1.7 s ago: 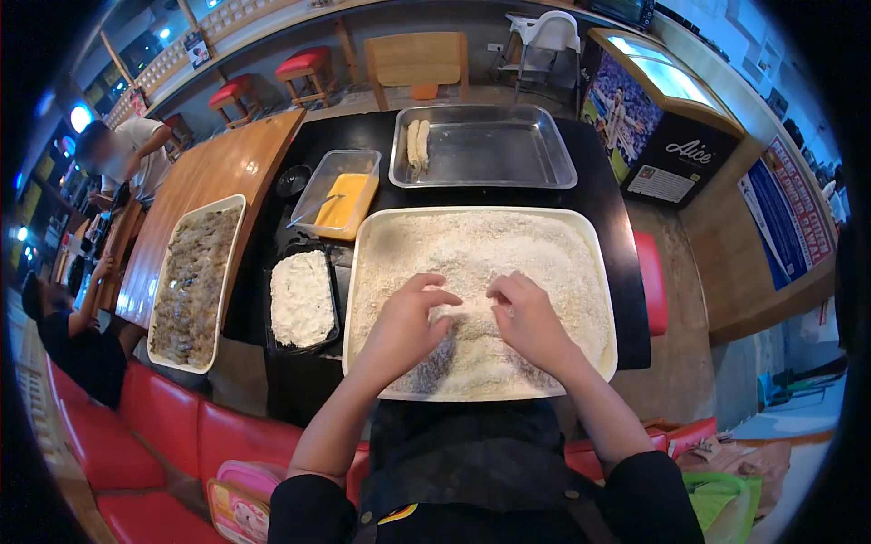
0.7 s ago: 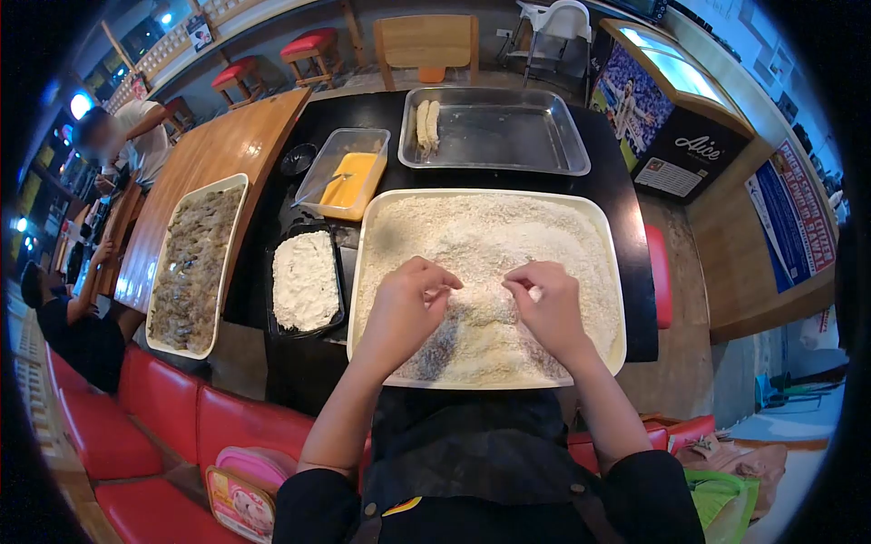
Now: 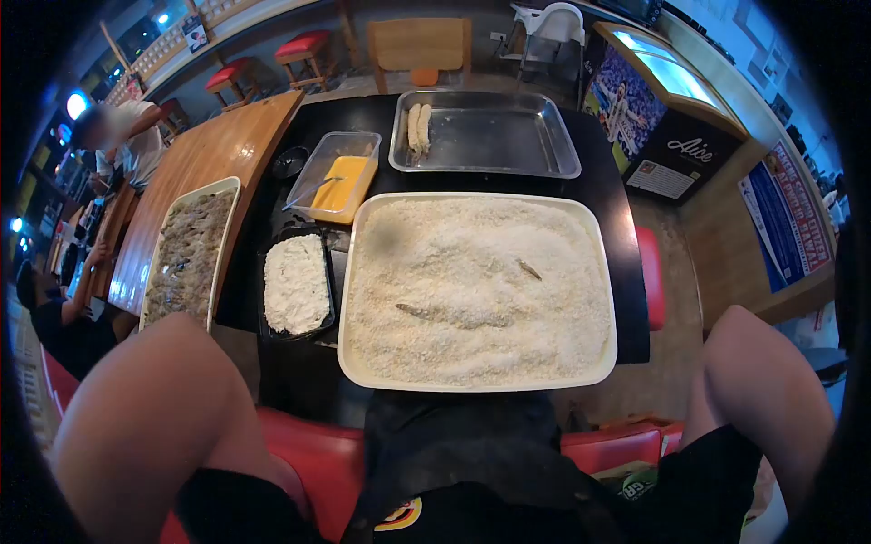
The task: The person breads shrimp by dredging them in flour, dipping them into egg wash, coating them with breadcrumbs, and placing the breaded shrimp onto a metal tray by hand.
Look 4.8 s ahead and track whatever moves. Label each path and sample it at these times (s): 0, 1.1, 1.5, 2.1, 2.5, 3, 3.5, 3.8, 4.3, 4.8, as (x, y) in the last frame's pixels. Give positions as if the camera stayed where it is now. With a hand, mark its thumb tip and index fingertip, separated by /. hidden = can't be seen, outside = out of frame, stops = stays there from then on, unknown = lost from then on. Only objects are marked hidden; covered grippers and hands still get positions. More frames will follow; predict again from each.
breadcrumb-coated shrimp: (456, 317) (456, 317) (456, 317) (456, 317) (456, 317) (457, 313) (442, 316) (434, 311) (454, 314) (475, 320)
left hand: (168, 137)/(148, 39) (160, 184)/(143, 82) (157, 189)/(140, 86) (96, 217)/(80, 106) (424, 334)/(429, 294) (444, 321)/(452, 302) (431, 321)/(438, 305) (419, 320)/(424, 304) (411, 282)/(411, 274) (472, 324)/(481, 301)
right hand: (802, 363)/(834, 286) (795, 325)/(821, 255) (795, 335)/(823, 266) (804, 362)/(837, 294) (506, 330)/(507, 281) (466, 331)/(466, 308) (448, 325)/(448, 311) (440, 321)/(441, 310) (507, 287)/(508, 275) (491, 321)/(491, 299)

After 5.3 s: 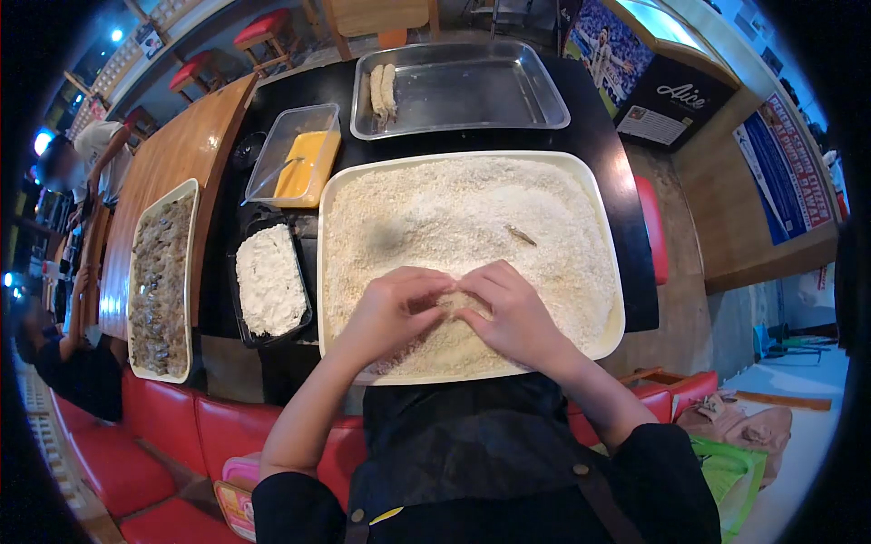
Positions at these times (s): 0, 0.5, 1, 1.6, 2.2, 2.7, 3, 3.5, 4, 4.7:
breadcrumb-coated shrimp: (450, 301) (430, 303) (425, 299) (441, 293) (440, 294) (438, 288) (459, 294) (458, 295) (448, 295) (448, 295)
left hand: (442, 308)/(447, 292) (421, 308)/(427, 294) (409, 308)/(413, 285) (415, 308)/(422, 280) (432, 305)/(437, 284) (419, 299)/(423, 271) (451, 299)/(459, 282) (449, 301)/(452, 281) (447, 302)/(447, 284) (436, 302)/(440, 287)
right hand: (463, 309)/(465, 296) (440, 306)/(441, 302) (449, 307)/(439, 279) (473, 305)/(467, 277) (453, 296)/(449, 280) (464, 298)/(462, 276) (472, 300)/(470, 286) (464, 310)/(464, 284) (465, 300)/(464, 283) (459, 301)/(457, 290)

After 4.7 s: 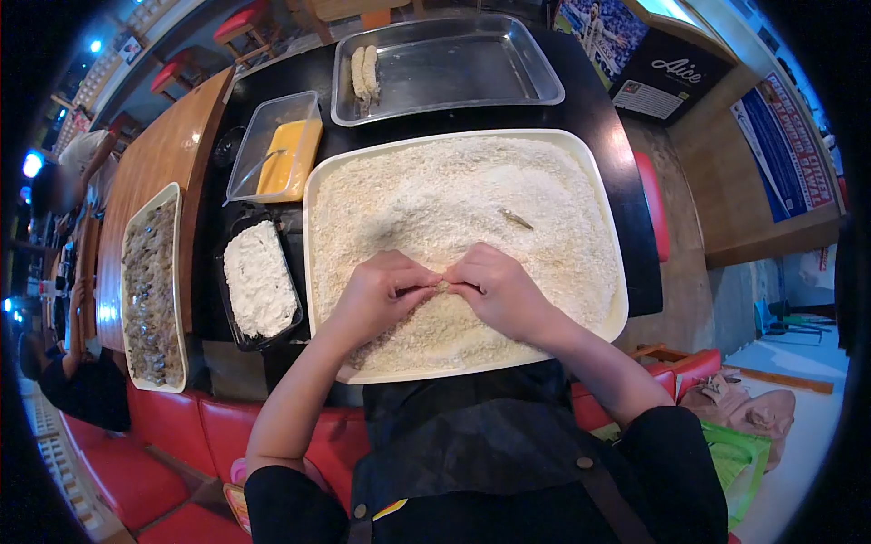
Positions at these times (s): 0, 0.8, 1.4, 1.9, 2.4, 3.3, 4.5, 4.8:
breadcrumb-coated shrimp: (442, 286) (452, 283) (450, 281) (452, 285) (437, 286) (463, 281) (456, 283) (448, 283)
left hand: (429, 294)/(433, 278) (456, 290)/(456, 273) (447, 290)/(449, 269) (439, 294)/(443, 273) (426, 294)/(435, 276) (456, 293)/(461, 274) (450, 292)/(452, 272) (440, 288)/(446, 267)
right hand: (454, 292)/(450, 280) (471, 288)/(474, 280) (466, 288)/(462, 268) (461, 295)/(465, 284) (447, 291)/(448, 283) (480, 289)/(480, 269) (471, 286)/(469, 274) (462, 286)/(459, 269)

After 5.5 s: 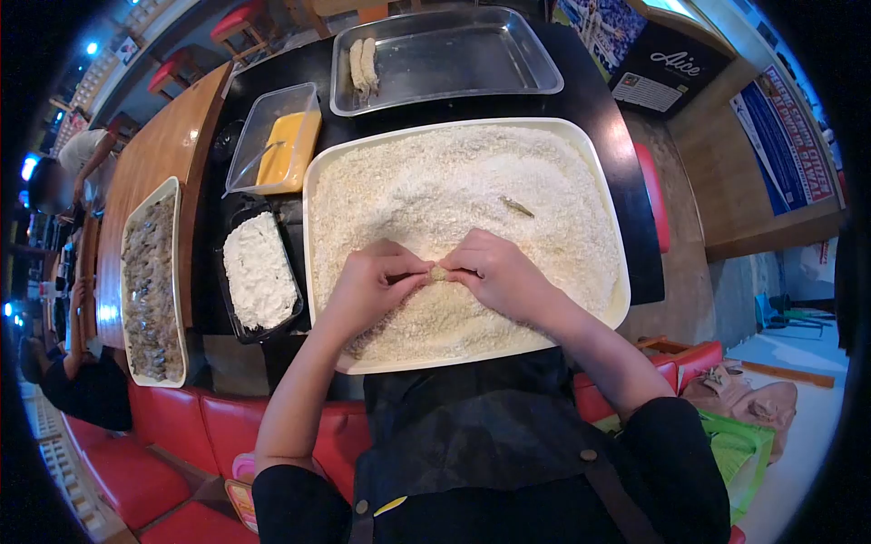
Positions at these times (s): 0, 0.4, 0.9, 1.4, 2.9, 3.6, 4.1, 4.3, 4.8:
breadcrumb-coated shrimp: (435, 272) (412, 275) (433, 277) (445, 271) (447, 277) (434, 270) (461, 269) (460, 267) (442, 277)
left hand: (420, 283)/(426, 263) (394, 284)/(397, 265) (432, 285)/(430, 263) (430, 278)/(431, 263) (434, 278)/(436, 258) (413, 288)/(413, 256) (445, 275)/(446, 259) (453, 274)/(453, 257) (407, 240)/(401, 222)
right hand: (451, 280)/(448, 268) (431, 280)/(426, 268) (457, 280)/(446, 253) (457, 274)/(453, 261) (458, 273)/(453, 257) (465, 275)/(459, 258) (480, 273)/(473, 248) (483, 272)/(479, 255) (530, 215)/(530, 195)

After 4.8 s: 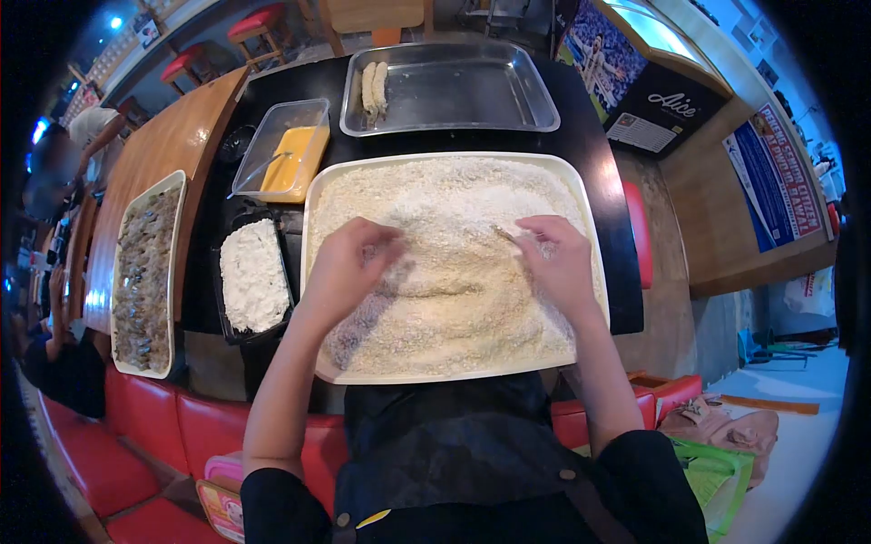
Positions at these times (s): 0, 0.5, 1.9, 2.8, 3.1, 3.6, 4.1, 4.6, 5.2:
breadcrumb-coated shrimp: (425, 287) (425, 287) (444, 259) (411, 265) (407, 274) (426, 247) (416, 205) (433, 282) (425, 290)
small shrimp tail piece: (506, 235) (479, 236) hidden hidden hidden hidden hidden hidden hidden
left hand: (402, 259)/(397, 241) (469, 253)/(479, 232) (444, 223)/(441, 236) (397, 276)/(404, 260) (396, 283)/(404, 248) (433, 252)/(438, 231) (421, 203)/(422, 183) (398, 277)/(399, 258) (403, 302)/(413, 272)
right hand: (519, 244)/(520, 225) (479, 247)/(481, 238) (461, 250)/(457, 237) (421, 273)/(422, 267) (430, 302)/(426, 287) (404, 388)/(380, 355) (435, 270)/(415, 250) (511, 257)/(493, 247) (431, 308)/(431, 281)

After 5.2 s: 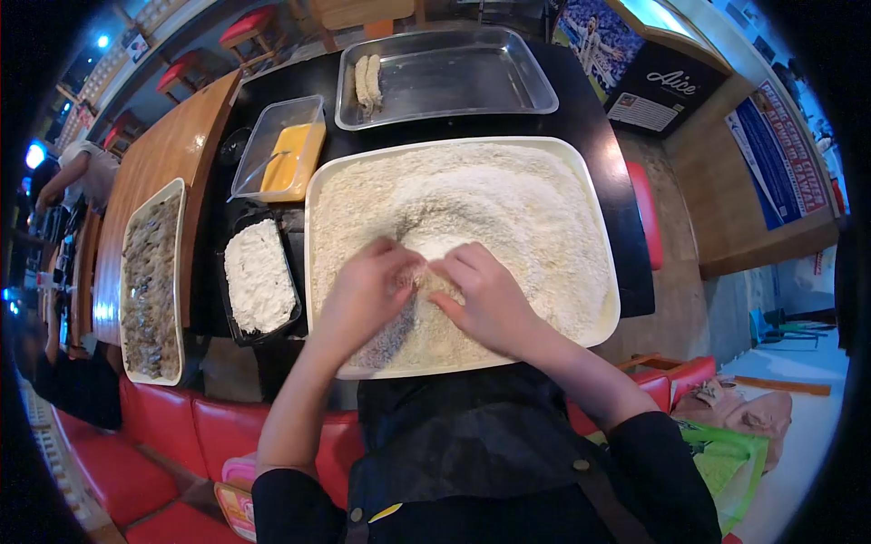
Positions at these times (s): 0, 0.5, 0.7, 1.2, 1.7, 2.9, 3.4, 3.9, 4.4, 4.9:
breadcrumb-coated shrimp: (429, 280) (412, 272) (391, 270) (423, 277) (438, 284) (469, 285) (468, 280) (453, 283) (432, 283) (422, 283)
left hand: (409, 293)/(417, 263) (393, 281)/(407, 260) (379, 276)/(386, 254) (403, 289)/(408, 261) (409, 294)/(412, 275) (463, 295)/(468, 276) (457, 285)/(462, 263) (456, 290)/(461, 272) (428, 284)/(422, 274) (393, 293)/(393, 278)
right hand: (438, 298)/(436, 271) (423, 283)/(423, 268) (399, 276)/(401, 265) (454, 298)/(443, 263) (478, 291)/(478, 282) (488, 291)/(489, 283) (476, 295)/(477, 273) (472, 283)/(477, 274) (441, 287)/(445, 279) (451, 291)/(448, 269)

